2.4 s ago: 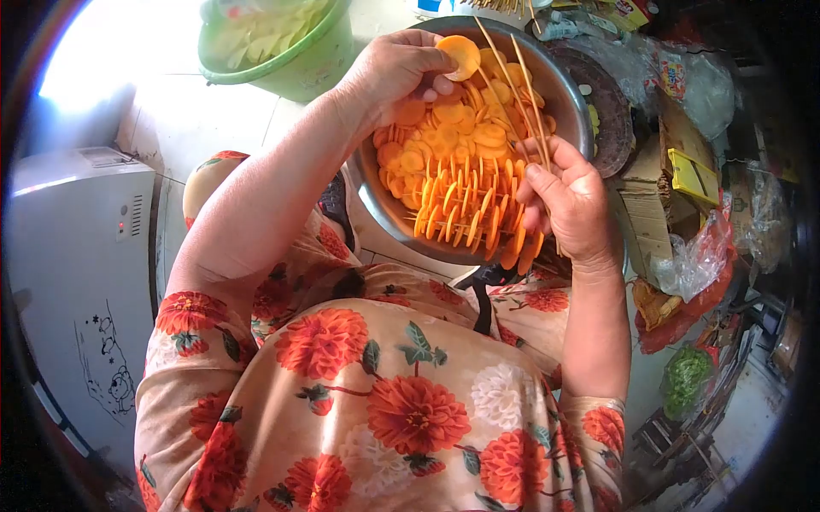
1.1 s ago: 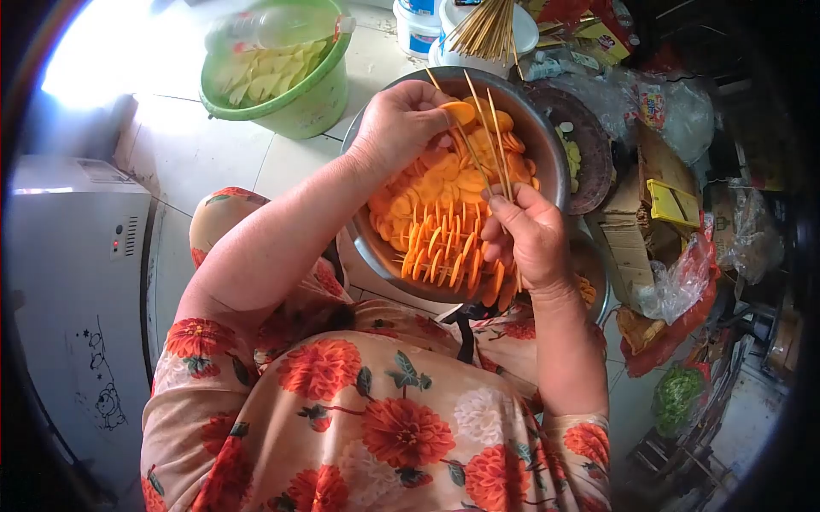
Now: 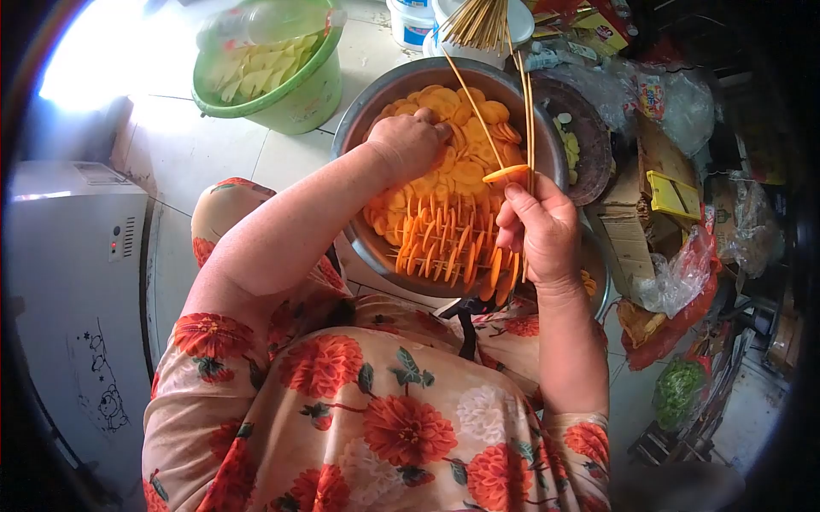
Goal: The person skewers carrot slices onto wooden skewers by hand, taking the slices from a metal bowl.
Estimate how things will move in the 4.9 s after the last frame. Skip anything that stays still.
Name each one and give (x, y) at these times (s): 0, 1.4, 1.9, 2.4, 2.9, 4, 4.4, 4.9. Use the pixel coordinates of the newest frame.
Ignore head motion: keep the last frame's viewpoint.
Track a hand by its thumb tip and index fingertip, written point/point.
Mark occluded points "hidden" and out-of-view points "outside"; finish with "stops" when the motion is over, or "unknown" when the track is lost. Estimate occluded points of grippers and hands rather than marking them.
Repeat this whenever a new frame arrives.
wooden skewer: (484, 131) (465, 141) (473, 141) (476, 133) (500, 129) (488, 143) (465, 141) (463, 140)
pair of wooden skewers: (529, 147) (520, 154) (526, 155) (523, 156) (543, 153) (533, 165) (524, 165) (520, 162)
carrot slice: (506, 174) (502, 194) (503, 186) (499, 174) (517, 169) (508, 181) (500, 191) (498, 194)
carrot slice: hidden (405, 58) (471, 119) (489, 151) (506, 142) (496, 155) (485, 165) (484, 167)
carrot slice: hidden hidden hidden hidden hidden (416, 125) (408, 59) (407, 55)
left hand: (440, 150)/(441, 135) (401, 64)/(402, 57) (460, 127)/(460, 118) (473, 166)/(479, 144) (419, 139)/(419, 125) (406, 148)/(406, 137) (398, 62)/(400, 57) (398, 63)/(399, 57)
right hand: (515, 188)/(504, 182) (512, 204)/(504, 210) (511, 197)/(503, 196) (507, 185)/(498, 182) (526, 182)/(516, 178) (520, 193)/(509, 192) (510, 202)/(501, 204) (507, 203)/(500, 207)

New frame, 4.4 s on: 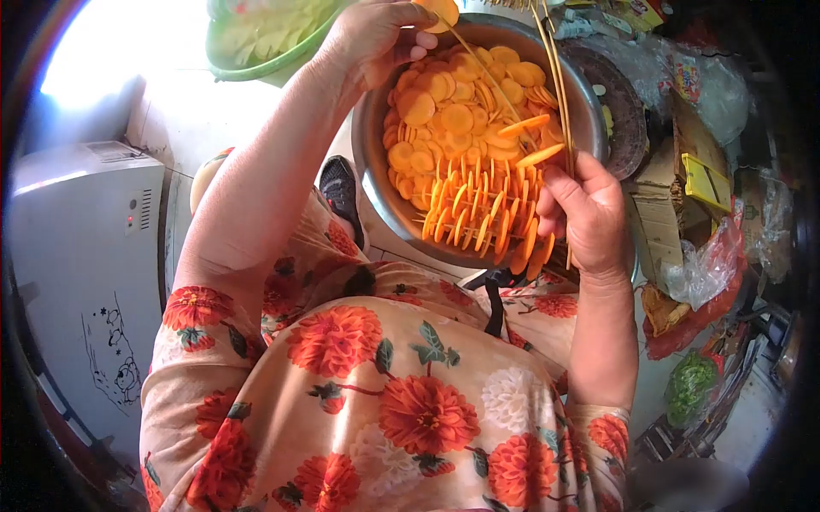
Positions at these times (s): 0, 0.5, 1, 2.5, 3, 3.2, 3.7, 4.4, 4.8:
wooden skewer: (502, 97) (501, 97) (513, 82) (524, 96) (524, 98) (524, 102) (511, 104) (516, 97) (525, 91)
carrot slice: (541, 155) (538, 158) (543, 139) (548, 145) (548, 145) (548, 148) (542, 156) (543, 147) (548, 138)
carrot slice: (524, 125) (523, 127) (528, 111) (533, 116) (534, 116) (533, 119) (527, 126) (527, 118) (533, 109)
carrot slice: (437, 12) (435, 7) (513, 81) (518, 84) (519, 86) (518, 89) (506, 94) (511, 86) (519, 78)
carrot slice: hidden hidden hidden hidden hidden (459, 75) (447, 12) (496, 53) (505, 53)
left hand: (425, 14)/(428, 10) (426, 14)/(426, 9) (505, 89)/(501, 80) (419, 113)/(433, 97) (440, 95)/(442, 84) (455, 86)/(447, 70) (434, 10)/(441, 4) (487, 56)/(481, 53) (482, 55)/(483, 49)
right hand: (552, 168)/(540, 169) (548, 168)/(540, 173) (549, 154)/(539, 150) (560, 160)/(547, 154) (559, 161)/(548, 157) (559, 164)/(548, 162) (553, 167)/(544, 172) (551, 162)/(540, 160) (558, 153)/(546, 149)

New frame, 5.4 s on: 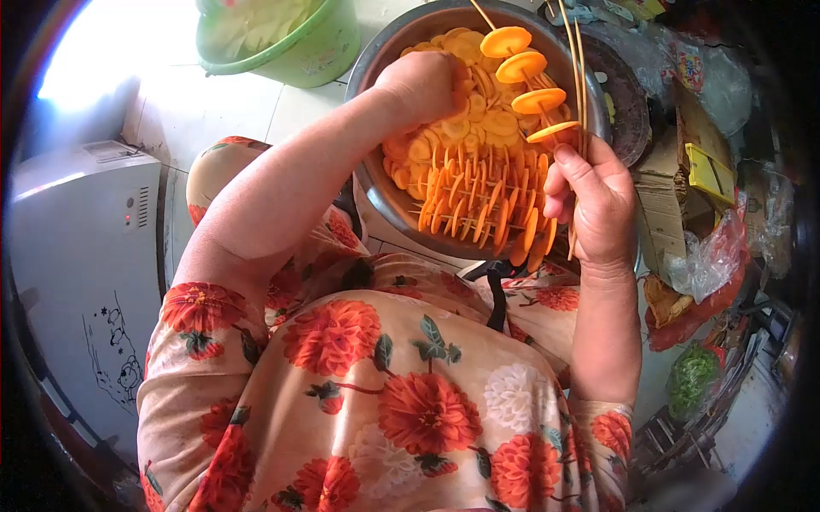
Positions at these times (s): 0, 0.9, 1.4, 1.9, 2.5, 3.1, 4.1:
wooden skewer: (529, 83) (509, 91) (514, 91) (516, 85) (539, 77) (551, 78) (568, 78)
pair of wooden skewers: (583, 111) (569, 115) (570, 116) (571, 110) (592, 108) (604, 114) (619, 116)
carrot slice: (553, 132) (541, 144) (542, 142) (542, 132) (562, 128) (573, 128) (588, 129)
carrot slice: (538, 100) (526, 112) (527, 110) (527, 100) (548, 96) (560, 95) (577, 96)
carrot slice: (521, 67) (503, 78) (507, 77) (508, 69) (533, 63) (544, 61) (563, 61)
carrot slice: (506, 42) (486, 49) (489, 51) (489, 44) (518, 37) (530, 35) (549, 34)
carrot slice: hidden outside (465, 13) (477, 24) (503, 18) (514, 16) (534, 16)
left hand: (458, 95)/(453, 82) outside (453, 13)/(452, 12) (462, 24)/(466, 22) (423, 92)/(427, 54) (459, 75)/(450, 68) (470, 55)/(471, 45)
right hand: (565, 147)/(551, 145) (553, 157)/(544, 158) (552, 154)/(542, 157) (554, 146)/(542, 145) (573, 143)/(559, 138) (586, 144)/(571, 140) (601, 145)/(587, 138)

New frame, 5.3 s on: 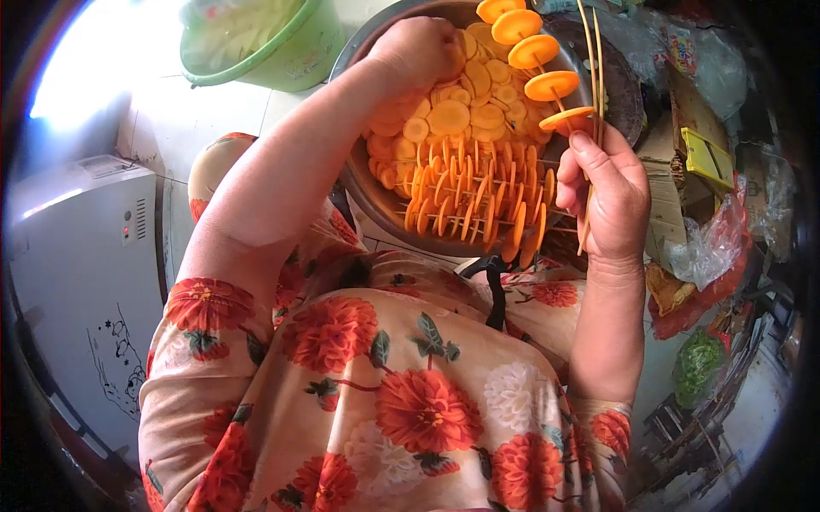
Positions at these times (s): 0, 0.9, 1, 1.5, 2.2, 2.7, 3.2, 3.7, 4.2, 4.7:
wooden skewer: (541, 68) (543, 73) (542, 72) (533, 77) hidden hidden (508, 76) (533, 72) (511, 79) (511, 81)
pair of wooden skewers: (598, 105) (600, 111) (599, 110) (591, 112) hidden hidden (573, 101) (591, 102) (577, 107) (573, 107)
carrot slice: (566, 118) (568, 122) (567, 121) (560, 126) hidden hidden (543, 130) (561, 122) (547, 136) (544, 139)
carrot slice: (551, 84) (553, 89) (552, 88) (543, 94) hidden hidden (524, 97) (545, 91) (529, 102) (525, 105)
carrot slice: (533, 51) (535, 56) (533, 56) (524, 60) hidden hidden (503, 64) (527, 59) (505, 67) (504, 68)
carrot slice: (516, 26) (518, 30) (517, 30) (507, 36) hidden hidden (483, 40) (509, 33) (483, 39) (484, 42)
carrot slice: (501, 8) (502, 12) (501, 11) (490, 18) hidden hidden (465, 22) (493, 14) (463, 20) (466, 21)
carrot slice: hidden (444, 31) (454, 46) (438, 27) outside (448, 5) (455, 7) outside (446, 3) (450, 5)
left hand: (459, 61)/(447, 43) (455, 46)/(428, 45) (455, 56)/(429, 51) (438, 23)/(438, 19) outside (436, 10)/(434, 6) (438, 12)/(443, 7) (469, 81)/(471, 66) outside outside

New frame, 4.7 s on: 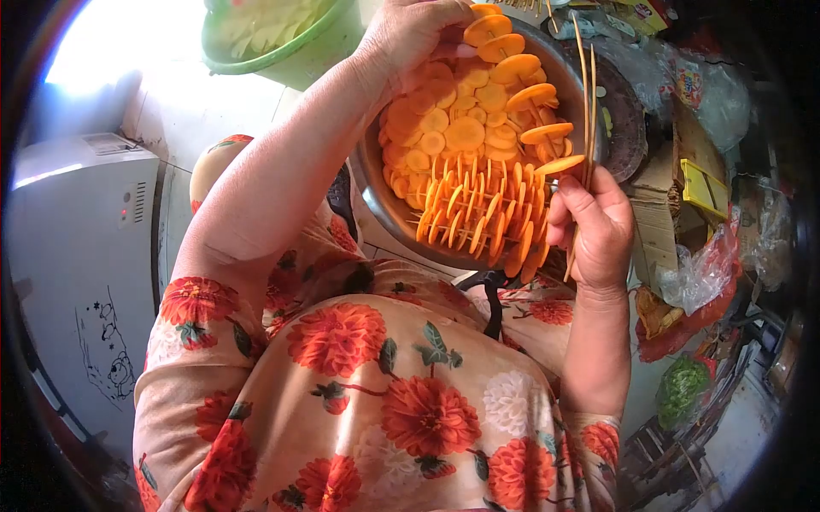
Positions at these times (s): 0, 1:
left hand: (470, 9)/(473, 10) outside/(455, 0)

